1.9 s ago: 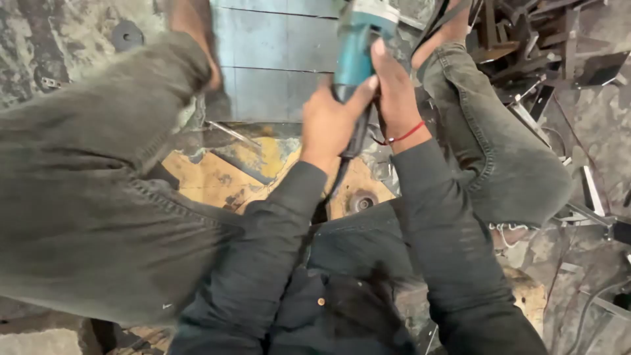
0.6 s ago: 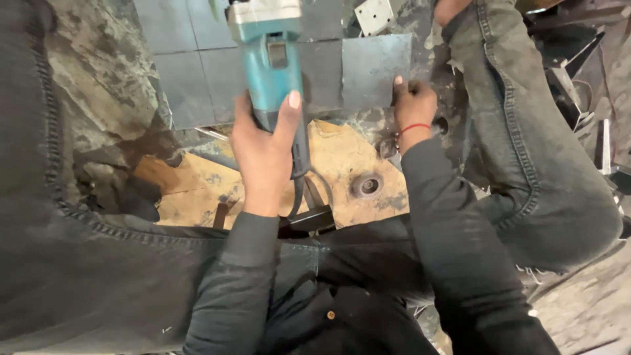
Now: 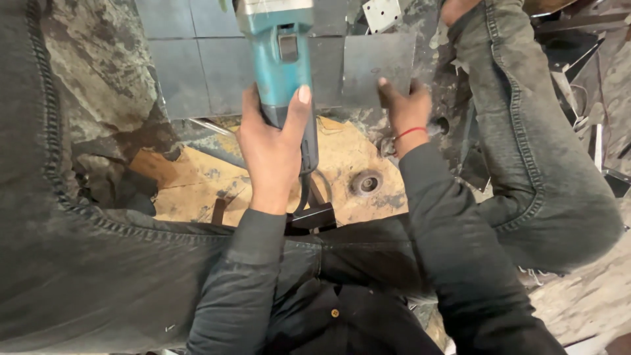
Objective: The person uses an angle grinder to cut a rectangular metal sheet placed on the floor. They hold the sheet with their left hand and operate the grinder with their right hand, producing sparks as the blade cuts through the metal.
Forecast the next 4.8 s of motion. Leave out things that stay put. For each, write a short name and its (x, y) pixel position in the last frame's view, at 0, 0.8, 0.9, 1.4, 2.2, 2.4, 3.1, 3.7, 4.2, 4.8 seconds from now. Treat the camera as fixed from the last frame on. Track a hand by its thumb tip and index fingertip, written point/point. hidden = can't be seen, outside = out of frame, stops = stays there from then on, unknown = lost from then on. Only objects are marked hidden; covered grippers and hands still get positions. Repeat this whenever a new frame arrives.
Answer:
teal angle grinder: (282, 69) (283, 74) (289, 79) (316, 121) (301, 81) (307, 83) (306, 79) (308, 77) (300, 76) (297, 60)
small square metal plate: (379, 69) (366, 79) (366, 78) (357, 55) (362, 67) (363, 67) (380, 43) (384, 14) (392, 32) outside
left hand: (304, 93)/(276, 83) (307, 98)/(280, 90) (310, 106)/(282, 95) (335, 153)/(301, 127) (318, 106)/(304, 103) (322, 103)/(309, 102) (321, 100)/(308, 102) (321, 99)/(309, 99) (314, 96)/(299, 98) (313, 77)/(300, 89)
right hand: (382, 80)/(393, 80) (369, 89)/(378, 92) (368, 89)/(377, 87) (353, 70)/(363, 69) (388, 66)/(377, 78) (391, 64)/(376, 83) (414, 30)/(403, 33) (416, 2)/(425, 4) (432, 16)/(427, 36) outside

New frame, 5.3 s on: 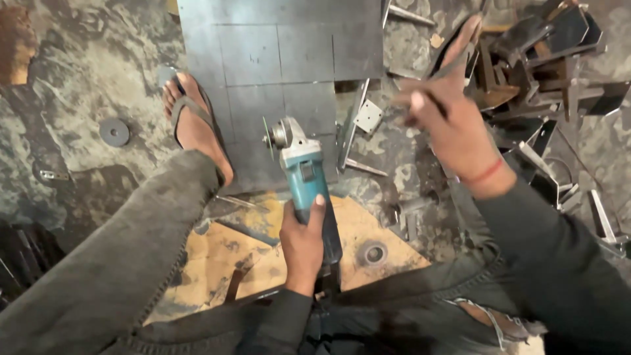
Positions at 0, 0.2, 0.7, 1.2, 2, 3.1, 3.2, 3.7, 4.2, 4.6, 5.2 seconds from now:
teal angle grinder: (307, 182) (305, 182) (302, 189) (299, 189) (292, 196) (285, 198) (286, 197) (281, 211) (296, 217) (290, 210) (287, 214)
large scored metal sheet: (276, 64) (276, 64) (276, 64) (276, 64) (276, 64) (274, 108) (275, 104) (262, 102) (269, 104) (276, 104) (280, 115)
small metal bracket with holes: (368, 116) (368, 116) (368, 116) (392, 129) (392, 148) stops
left hand: (318, 199)/(307, 202) (317, 199)/(310, 202) (313, 205)/(311, 209) (309, 205)/(307, 211) (304, 213)/(300, 211) (295, 213)/(295, 214) (295, 212)/(299, 213) (290, 228)/(296, 233) (305, 237)/(306, 233) (300, 228)/(299, 222) (295, 231)/(294, 221)
right hand: (416, 98)/(402, 87) (412, 127)/(421, 116) (369, 138)/(392, 104) (384, 141)/(408, 124) (360, 155)/(369, 146) (294, 199)/(281, 201) (289, 198)/(278, 200) (315, 176)/(304, 184) (341, 178)/(339, 185) (345, 182)/(339, 189) (348, 186)/(341, 192)

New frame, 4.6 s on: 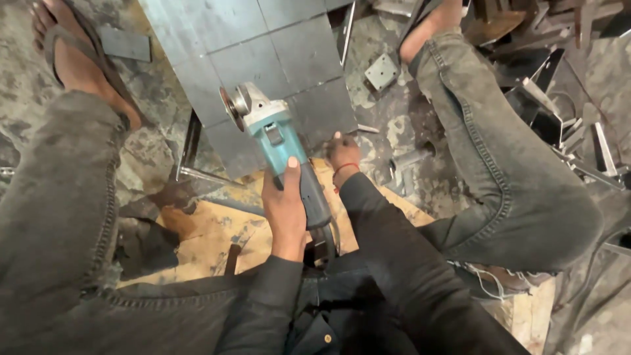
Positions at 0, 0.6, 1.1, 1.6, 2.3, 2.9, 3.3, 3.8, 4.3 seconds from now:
teal angle grinder: (280, 145) (276, 149) (282, 155) (374, 134) (363, 112) (359, 114) (356, 115) (347, 118) (349, 120)
large scored metal sheet: (256, 41) (262, 54) (244, 82) (244, 82) (266, 87) (257, 63) (260, 77) stops
dark metal bar with shiny tapered leg: (186, 170) (186, 170) (186, 170) (186, 170) (186, 170) (186, 170) (199, 173) (214, 177) (216, 175)
left hand: (292, 160)/(290, 159) (286, 164)/(285, 158) (298, 171)/(285, 169) (241, 153)/(235, 155) (225, 145)/(220, 157) (219, 144)/(204, 152) (191, 175)/(190, 179) (196, 177)/(203, 178) (202, 177)/(203, 171)
right hand: (336, 132)/(331, 140) (339, 135)/(333, 142) (318, 132)/(322, 145) (354, 140)/(361, 130) (345, 125)/(352, 110) (342, 122)/(357, 105) (334, 127)/(343, 115) (331, 124)/(335, 117) (332, 125)/(341, 112)

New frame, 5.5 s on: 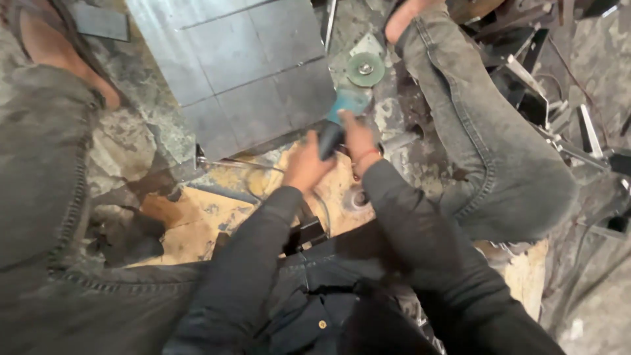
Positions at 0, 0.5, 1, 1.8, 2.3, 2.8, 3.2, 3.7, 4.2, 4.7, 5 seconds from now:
teal angle grinder: (345, 108) (361, 156) (347, 157) stops
large scored metal sheet: (242, 47) (242, 47) (242, 49) (255, 35) (254, 33) (252, 31) (247, 31) (242, 43) stops
dark metal bar with shiny tapered leg: (202, 159) (202, 159) (202, 159) (201, 141) (201, 143) (193, 131) (203, 151) hidden hidden hidden hidden
left hand: (335, 159)/(316, 138) (326, 190)/(323, 173) (325, 181)/(316, 165) (198, 131)/(179, 126) (187, 131)/(188, 128) (187, 130)/(182, 129) (187, 114)/(186, 109) (171, 91)/(173, 103) (180, 93)/(183, 107) (181, 91)/(184, 100) (177, 88)/(181, 99)
right hand: (348, 112)/(340, 118) (293, 166)/(309, 174) (282, 131)/(286, 141) (287, 109)/(281, 115) (290, 111)/(289, 118) (290, 109)/(287, 112) (286, 110)/(282, 114) (282, 120)/(282, 127) (273, 122)/(268, 140) stops

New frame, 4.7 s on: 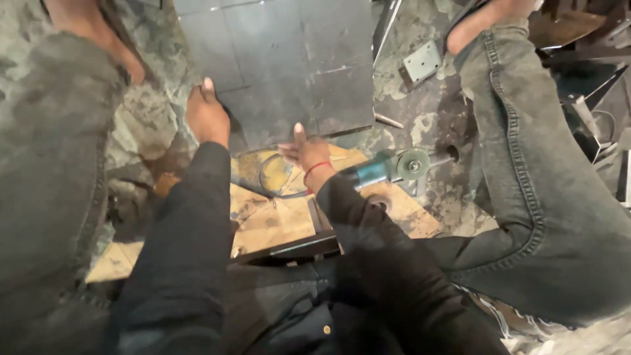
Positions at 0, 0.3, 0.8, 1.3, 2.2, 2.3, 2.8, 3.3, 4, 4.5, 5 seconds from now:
teal angle grinder: (375, 172) (375, 172) (375, 172) (375, 172) (375, 172) (375, 172) (375, 172) (370, 160) (370, 167) (351, 121) (367, 117)
large scored metal sheet: (281, 41) (279, 39) (276, 34) (283, 28) (284, 40) (280, 48) (282, 49) (297, 46) (298, 57) (278, 77) (278, 77)
left hand: (206, 80)/(208, 89) (203, 77)/(205, 88) (222, 99)/(214, 107) (219, 85)/(213, 100) (252, 121)/(238, 97) (253, 123)/(243, 109) (251, 119)/(241, 103) (261, 108)/(251, 99) (266, 101)/(255, 100) (294, 87)/(275, 98) (335, 143)/(350, 148)
right hand: (299, 125)/(292, 138) (297, 121)/(290, 138) (293, 119)/(287, 134) (292, 117)/(283, 132) (292, 115)/(288, 134) (288, 118)/(285, 135) (306, 115)/(312, 118) (358, 126)/(383, 148) (372, 148)/(391, 172) (344, 107)/(386, 106) (355, 100)/(387, 76)

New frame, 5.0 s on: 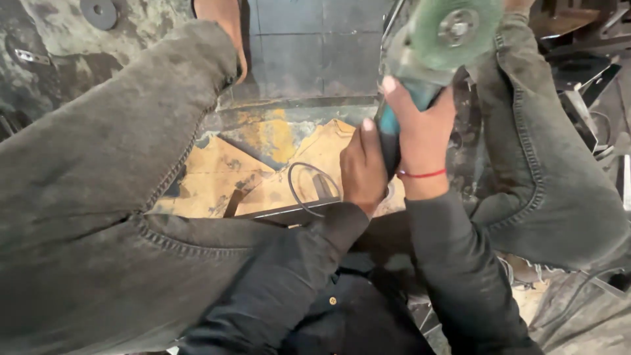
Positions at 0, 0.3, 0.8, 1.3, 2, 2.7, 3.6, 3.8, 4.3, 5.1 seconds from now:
teal angle grinder: (409, 99) (394, 99) (365, 109) (350, 119) (344, 128) (335, 129) (329, 127) stops
left hand: (369, 122)/(377, 129) (359, 131)/(377, 135) (357, 121)/(363, 138) (344, 127)/(355, 145) (350, 135)/(355, 152) (342, 133)/(350, 159) (338, 133)/(345, 157) (334, 134)/(335, 149) (334, 134)/(341, 155) (331, 131)/(335, 148)
right hand: (398, 80)/(428, 59) (419, 84)/(382, 89) (377, 92)/(374, 105) (360, 103)/(350, 124) (349, 108)/(346, 129) (340, 109)/(335, 128) (343, 108)/(343, 128) (344, 108)/(343, 129) (343, 108)/(345, 130) (339, 108)/(337, 127)

